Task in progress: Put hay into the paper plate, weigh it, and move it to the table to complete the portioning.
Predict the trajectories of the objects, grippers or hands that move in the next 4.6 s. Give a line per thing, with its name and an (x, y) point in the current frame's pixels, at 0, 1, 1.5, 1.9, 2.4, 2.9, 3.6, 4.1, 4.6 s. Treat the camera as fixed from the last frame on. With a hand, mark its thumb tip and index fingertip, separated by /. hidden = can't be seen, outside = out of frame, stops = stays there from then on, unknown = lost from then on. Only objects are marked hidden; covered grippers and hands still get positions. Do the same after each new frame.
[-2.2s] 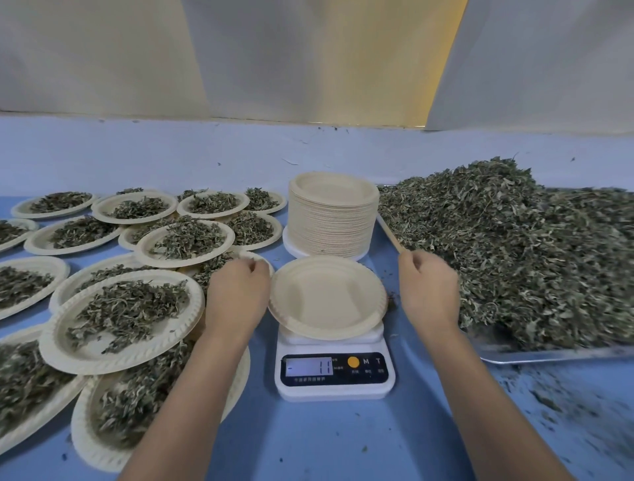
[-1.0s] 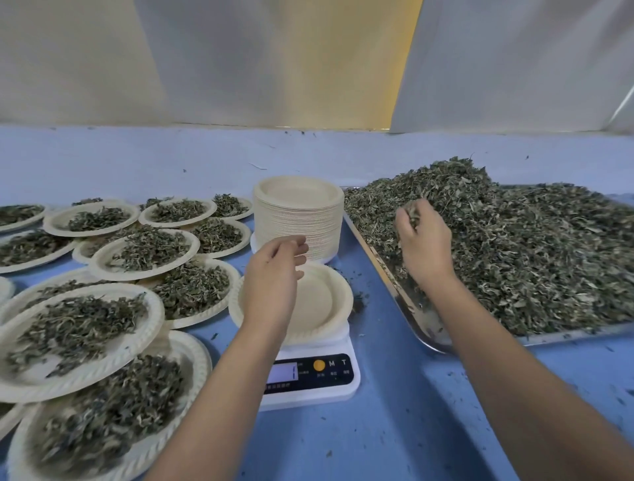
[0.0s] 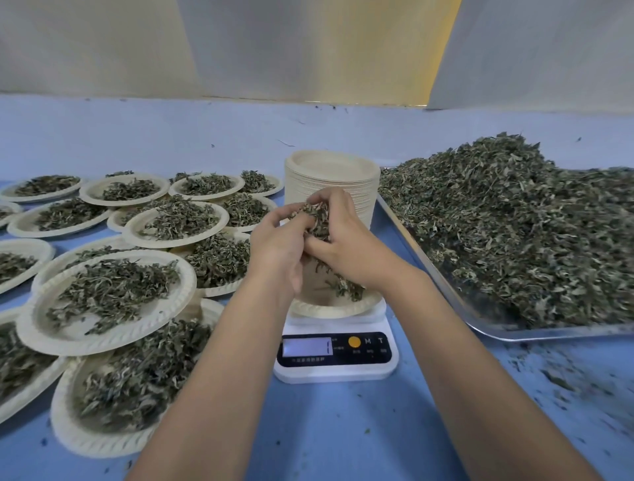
handful of dried green hay: (315, 221) (294, 206) (295, 214) (312, 221) (299, 221) (284, 220) (293, 221) (299, 228) (287, 223)
left hand: (311, 222)/(308, 205) (287, 194)/(283, 181) (288, 201)/(286, 190) (310, 217)/(314, 205) (286, 215)/(291, 202) (283, 211)/(287, 195) (296, 212)/(300, 203) (301, 212)/(308, 205) (284, 214)/(293, 204)
right hand: (300, 236)/(309, 199) (317, 223)/(307, 207) (317, 225)/(310, 202) (300, 229)/(298, 204) (325, 222)/(319, 203) (321, 216)/(316, 216) (298, 222)/(300, 196) (303, 228)/(303, 215) (306, 249)/(311, 238)

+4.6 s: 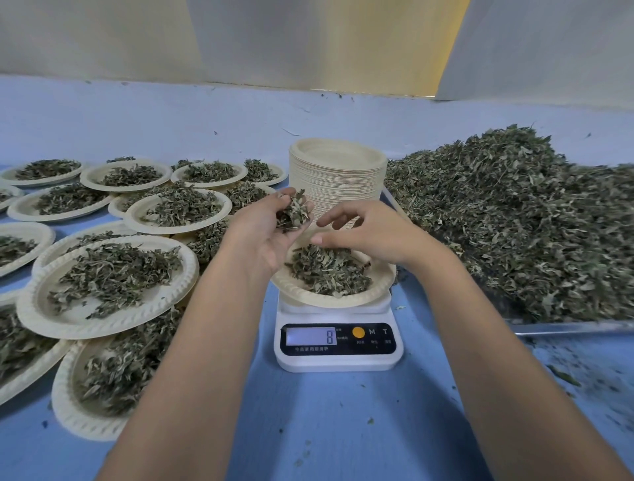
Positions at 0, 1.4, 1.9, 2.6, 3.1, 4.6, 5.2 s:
handful of dried green hay: (292, 211) (307, 212) (285, 210) (290, 211) (309, 219) (308, 209) (437, 220)
left hand: (289, 201)/(299, 192) (312, 192)/(317, 185) (288, 191)/(289, 186) (296, 194)/(299, 190) (316, 193)/(321, 193) (317, 197)/(321, 186) (431, 212)/(444, 198)
right hand: (311, 238)/(317, 227) (307, 211)/(311, 180) (324, 272)/(315, 259) (337, 233)/(334, 226) (314, 206)/(308, 195) (341, 185)/(335, 189) (445, 197)/(434, 193)

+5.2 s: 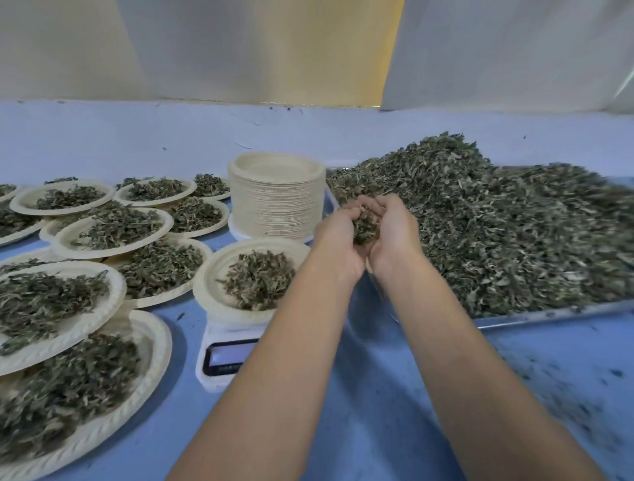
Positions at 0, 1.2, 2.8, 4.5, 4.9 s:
beige paper plate: (258, 282) (258, 282) (138, 207) outside outside
left hand: (360, 220)/(367, 207) (345, 207)/(352, 206) (77, 202)/(67, 197) outside (84, 194)/(89, 190)
right hand: (373, 205)/(358, 202) (364, 199)/(348, 187) (187, 198)/(181, 210) (125, 184)/(125, 188) (179, 172)/(176, 166)

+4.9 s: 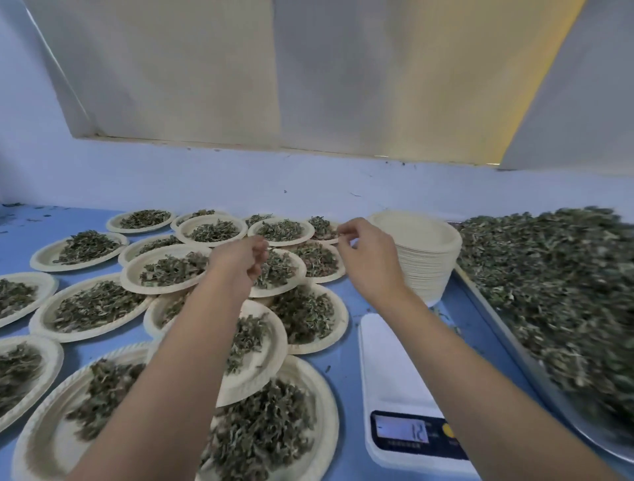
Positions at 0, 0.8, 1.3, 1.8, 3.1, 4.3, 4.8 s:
beige paper plate: (416, 231) (416, 229) (416, 228) (420, 219) (417, 254) (422, 355) (429, 360)
left hand: (263, 246)/(265, 241) (375, 253)/(385, 247) (370, 257)/(383, 253) (380, 244)/(388, 243) (362, 258)/(362, 260) (341, 319)/(354, 335) (414, 298)/(428, 298)
right hand: (344, 236)/(337, 229) (409, 242)/(400, 243) (412, 240)/(399, 238) (411, 235)/(402, 232) (480, 228)/(483, 216) (473, 326)/(486, 345) (537, 318)/(536, 298)

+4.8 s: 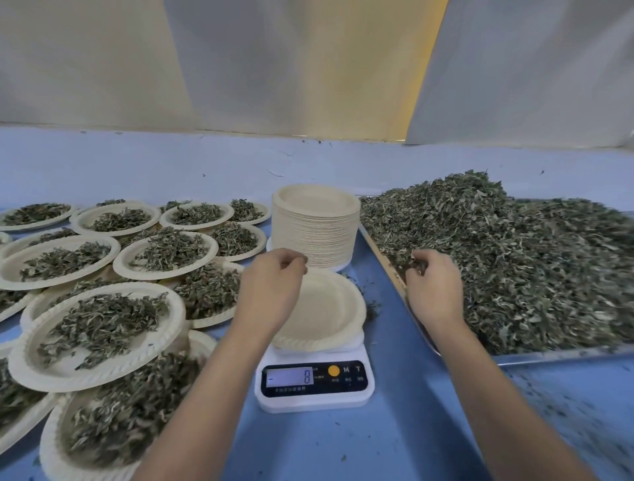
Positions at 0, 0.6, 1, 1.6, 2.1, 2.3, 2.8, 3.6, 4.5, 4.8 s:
handful of dried green hay: hidden hidden hidden (441, 234) (382, 214) (329, 242) (307, 278) (327, 230) (306, 245) (288, 249)
left hand: (298, 257)/(313, 256) (370, 251)/(393, 254) (351, 245)/(373, 247) (336, 252)/(357, 254) (279, 228)/(299, 223) (259, 221)/(277, 215) (257, 219)/(277, 213) (269, 219)/(278, 217) (303, 244)/(309, 229) (288, 239)/(289, 227)
right hand: (415, 266)/(417, 250) (405, 271)/(408, 258) (397, 276)/(405, 262) (430, 230)/(438, 230) (394, 173)/(415, 178) (332, 203)/(337, 198) (300, 255)/(290, 252) (323, 222)/(327, 208) (312, 247)/(295, 221) (326, 237)/(313, 219)

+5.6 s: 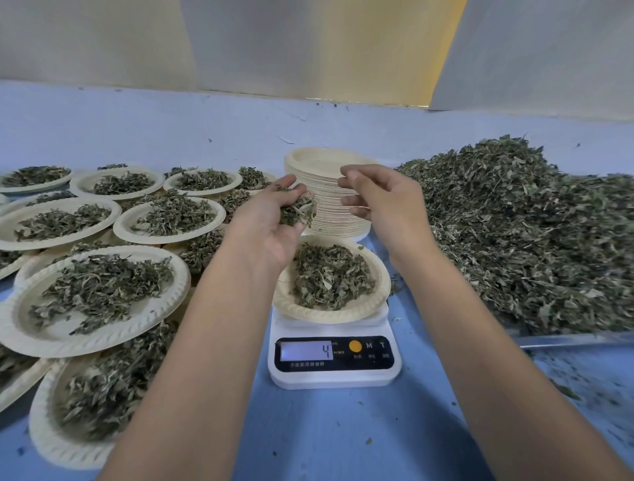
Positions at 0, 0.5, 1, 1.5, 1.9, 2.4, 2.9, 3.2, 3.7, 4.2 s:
handful of dried green hay: (297, 210) (306, 213) (290, 206) (285, 206) (306, 209) (316, 203) (299, 195) (304, 195) (311, 200) (317, 204)
left hand: (302, 194)/(303, 178) (308, 197)/(317, 180) (294, 193)/(302, 180) (289, 187)/(296, 175) (309, 187)/(320, 174) (316, 192)/(331, 185) (295, 182)/(307, 176) (302, 185)/(313, 178) (312, 185)/(325, 179) (317, 190)/(333, 189)
right hand: (351, 175)/(341, 170) (301, 209)/(303, 192) (330, 203)/(330, 194) (326, 207)/(328, 198) (307, 203)/(312, 185) (315, 216)/(317, 204) (343, 191)/(342, 192) (339, 190)/(337, 193) (309, 209)/(312, 194) (323, 205)/(325, 196)

